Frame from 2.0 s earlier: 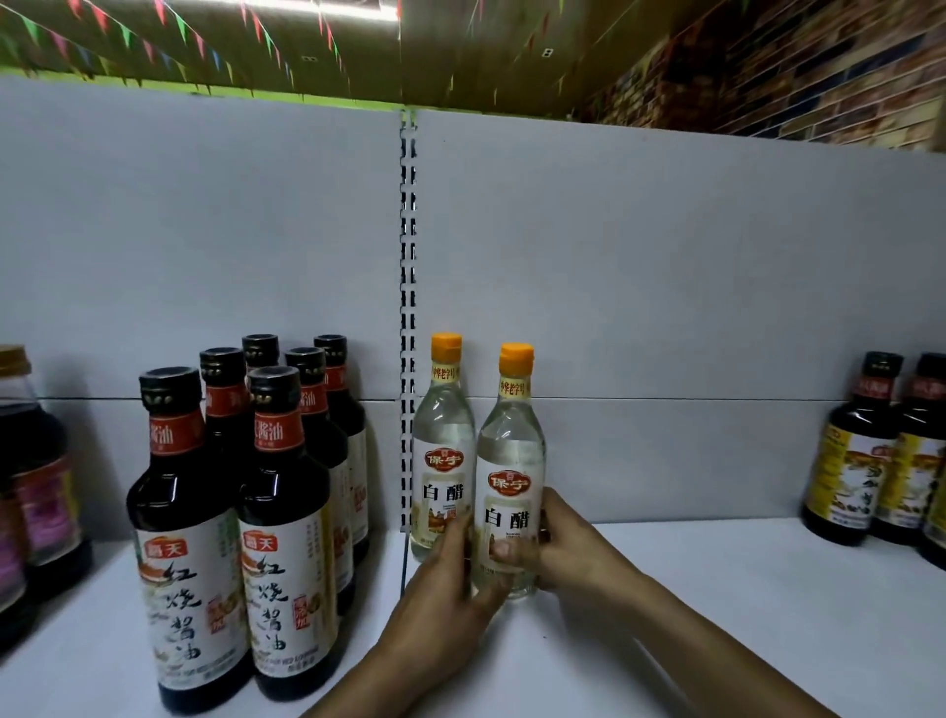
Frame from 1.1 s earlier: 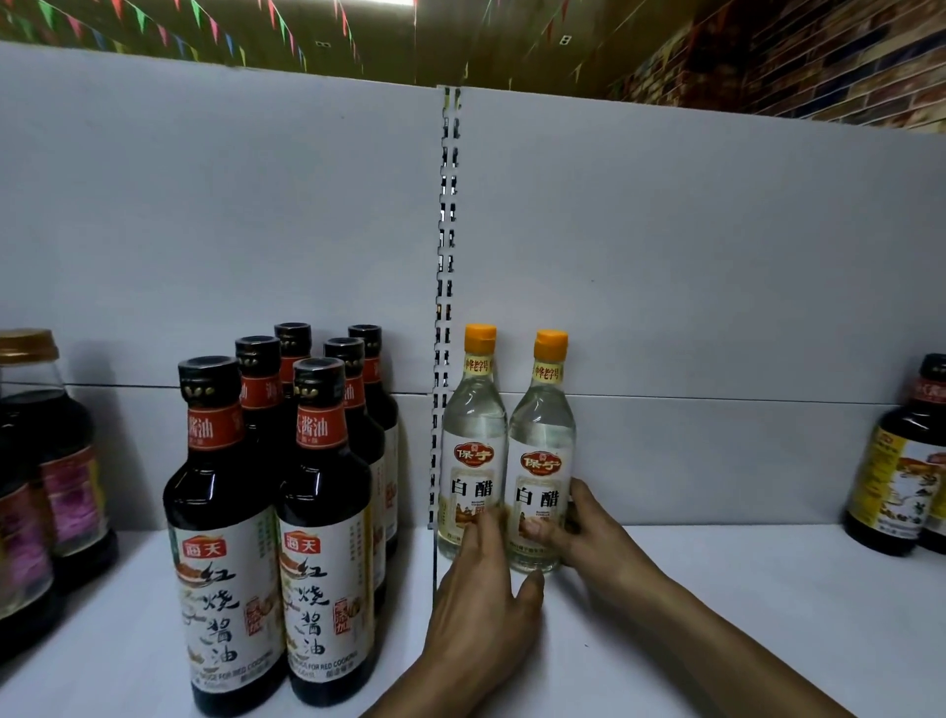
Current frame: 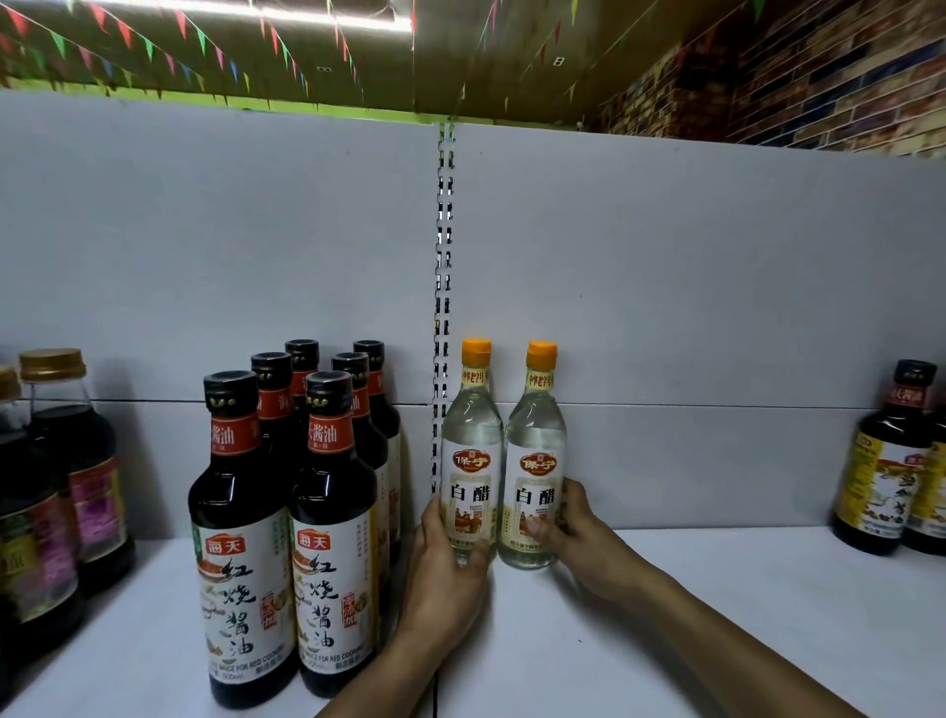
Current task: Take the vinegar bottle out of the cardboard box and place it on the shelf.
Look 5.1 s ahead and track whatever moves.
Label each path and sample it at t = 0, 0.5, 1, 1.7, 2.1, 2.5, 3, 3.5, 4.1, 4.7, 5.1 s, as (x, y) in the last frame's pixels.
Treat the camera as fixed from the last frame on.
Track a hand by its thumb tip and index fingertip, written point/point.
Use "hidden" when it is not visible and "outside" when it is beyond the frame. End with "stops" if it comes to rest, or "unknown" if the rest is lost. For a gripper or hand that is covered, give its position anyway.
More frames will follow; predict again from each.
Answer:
left hand: (484, 536)/(445, 484) (486, 541)/(440, 487) (482, 545)/(438, 489) (533, 578)/(458, 520) (519, 563)/(451, 519) (492, 564)/(440, 490) (492, 574)/(444, 486) (493, 569)/(443, 486) (549, 583)/(550, 562) outside/(842, 680) outside
right hand: (524, 517)/(538, 484) (526, 515)/(536, 481) (525, 524)/(539, 482) (538, 538)/(550, 482) (536, 543)/(552, 485) (534, 538)/(548, 489) (531, 532)/(549, 492) (533, 533)/(553, 490) (541, 545)/(570, 504) outside/(820, 638) outside

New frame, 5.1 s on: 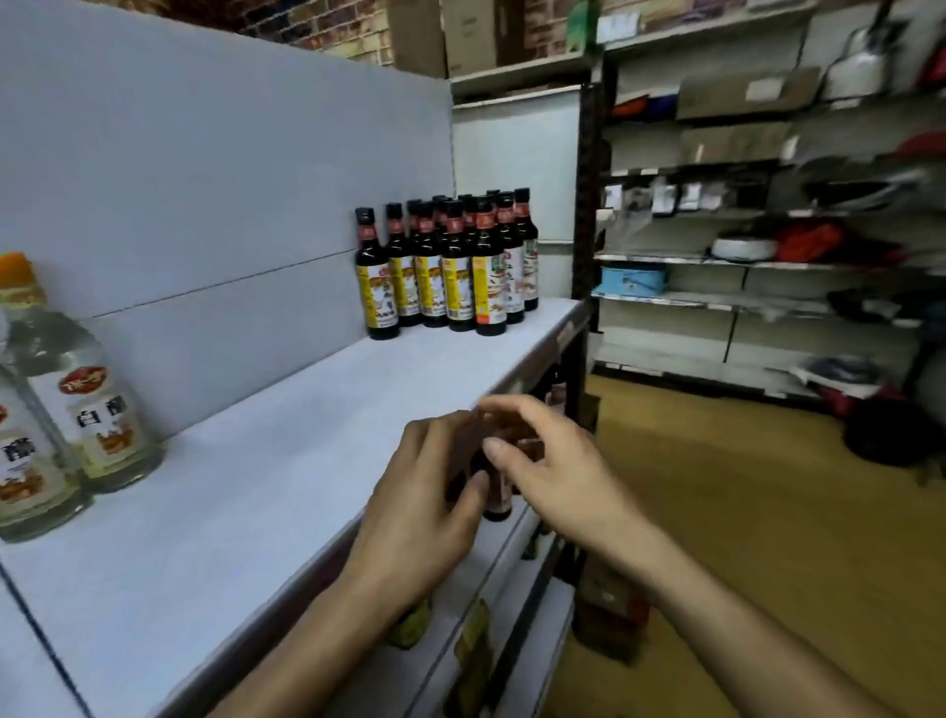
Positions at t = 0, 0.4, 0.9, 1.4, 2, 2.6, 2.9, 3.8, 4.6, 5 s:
left hand: (486, 467)/(482, 409) (671, 531)/(660, 486) (709, 668)/(693, 623) outside outside outside outside outside outside outside
right hand: (488, 436)/(478, 399) (671, 522)/(658, 490) (738, 656)/(725, 628) outside outside outside outside outside outside outside

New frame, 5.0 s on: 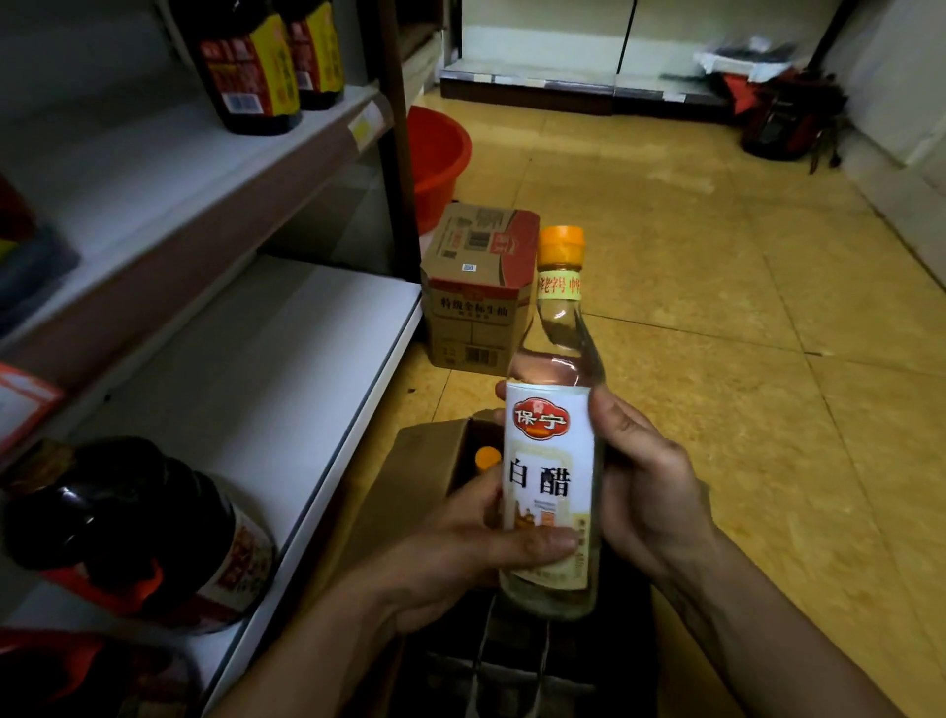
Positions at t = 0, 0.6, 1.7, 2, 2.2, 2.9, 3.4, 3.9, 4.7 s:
clear vinegar bottle with orange cap: (551, 429) (514, 391) (512, 491) hidden hidden hidden hidden hidden hidden
left hand: (568, 553)/(564, 479) (538, 493)/(521, 433) outside/(512, 600) unknown
right hand: (575, 403)/(528, 386) (518, 439)/(517, 390) (528, 651)/(551, 521) unknown

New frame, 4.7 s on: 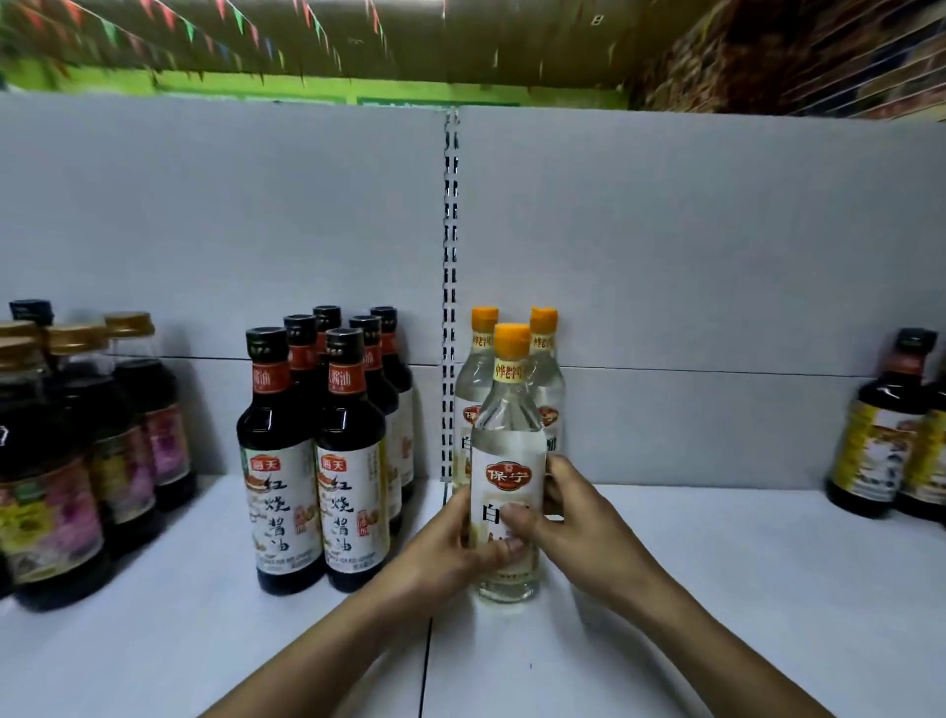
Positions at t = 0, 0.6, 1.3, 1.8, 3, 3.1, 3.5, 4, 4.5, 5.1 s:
clear vinegar bottle with orange cap: (507, 466) (492, 453) (489, 446) (486, 437) (484, 432) (484, 431) (490, 432) (496, 436) (497, 429) (493, 454)
left hand: (521, 546)/(517, 489) (506, 528)/(498, 474) (501, 533)/(483, 473) (501, 532)/(478, 464) (497, 522)/(468, 448) (501, 525)/(468, 449) (491, 522)/(458, 482) (478, 537)/(451, 505) (471, 520)/(444, 463) (494, 520)/(485, 499)
right hand: (502, 505)/(513, 463) (487, 505)/(500, 440) (477, 513)/(496, 457) (477, 517)/(496, 459) (484, 509)/(497, 463) (484, 510)/(499, 463) (482, 513)/(491, 470) (482, 547)/(504, 486) (473, 502)/(491, 484) (502, 529)/(521, 486)

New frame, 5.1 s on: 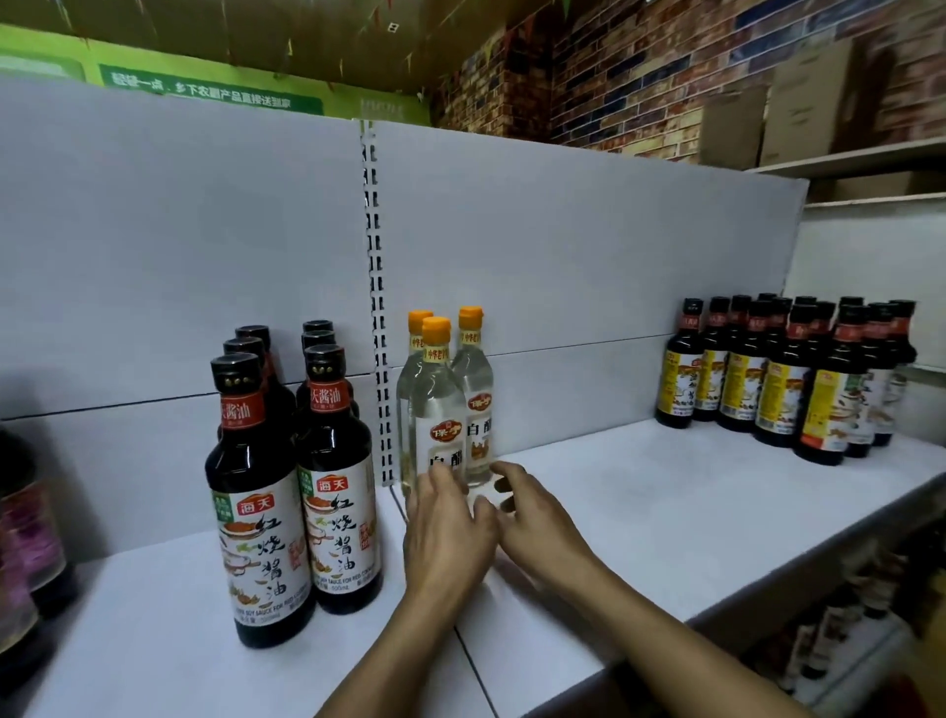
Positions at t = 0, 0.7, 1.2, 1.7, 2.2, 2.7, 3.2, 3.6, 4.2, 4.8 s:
left hand: (479, 495)/(463, 481) outside/(903, 626) outside outside outside outside outside outside outside outside
right hand: (483, 503)/(484, 463) (924, 716)/(906, 664) outside outside outside outside outside outside outside outside

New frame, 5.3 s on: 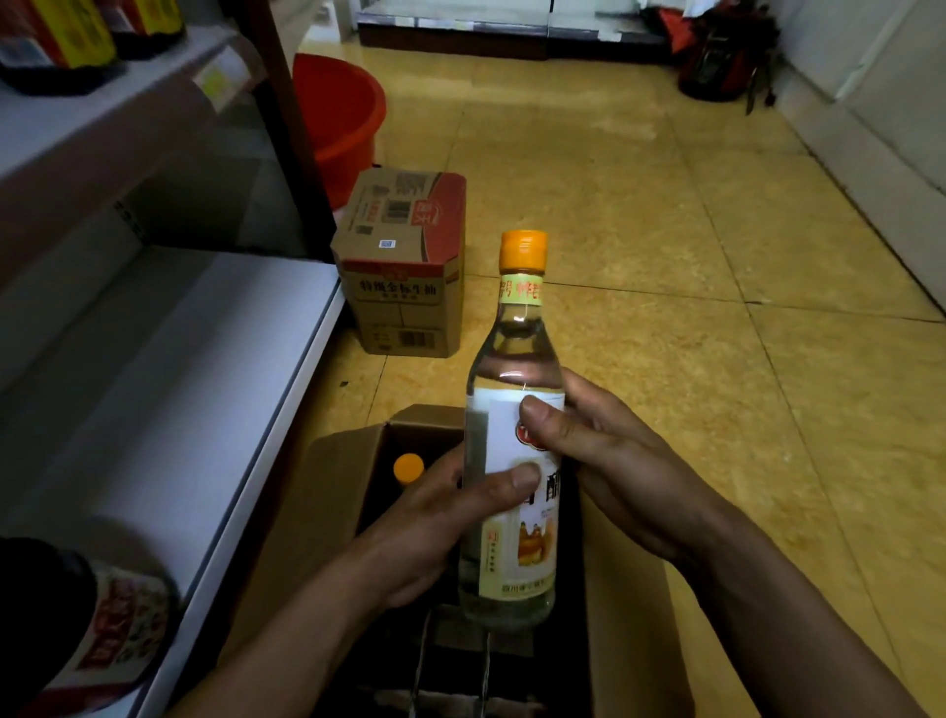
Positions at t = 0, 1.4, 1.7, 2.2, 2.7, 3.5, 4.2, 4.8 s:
clear vinegar bottle with orange cap: (513, 437) (498, 398) (518, 411) (529, 461) hidden hidden hidden hidden
left hand: (552, 486)/(556, 438) (532, 513)/(519, 435) (561, 548)/(531, 454) outside/(541, 567) unknown
right hand: (526, 406)/(498, 375) (512, 418)/(484, 390) (523, 429)/(504, 419) (568, 542)/(504, 473) unknown

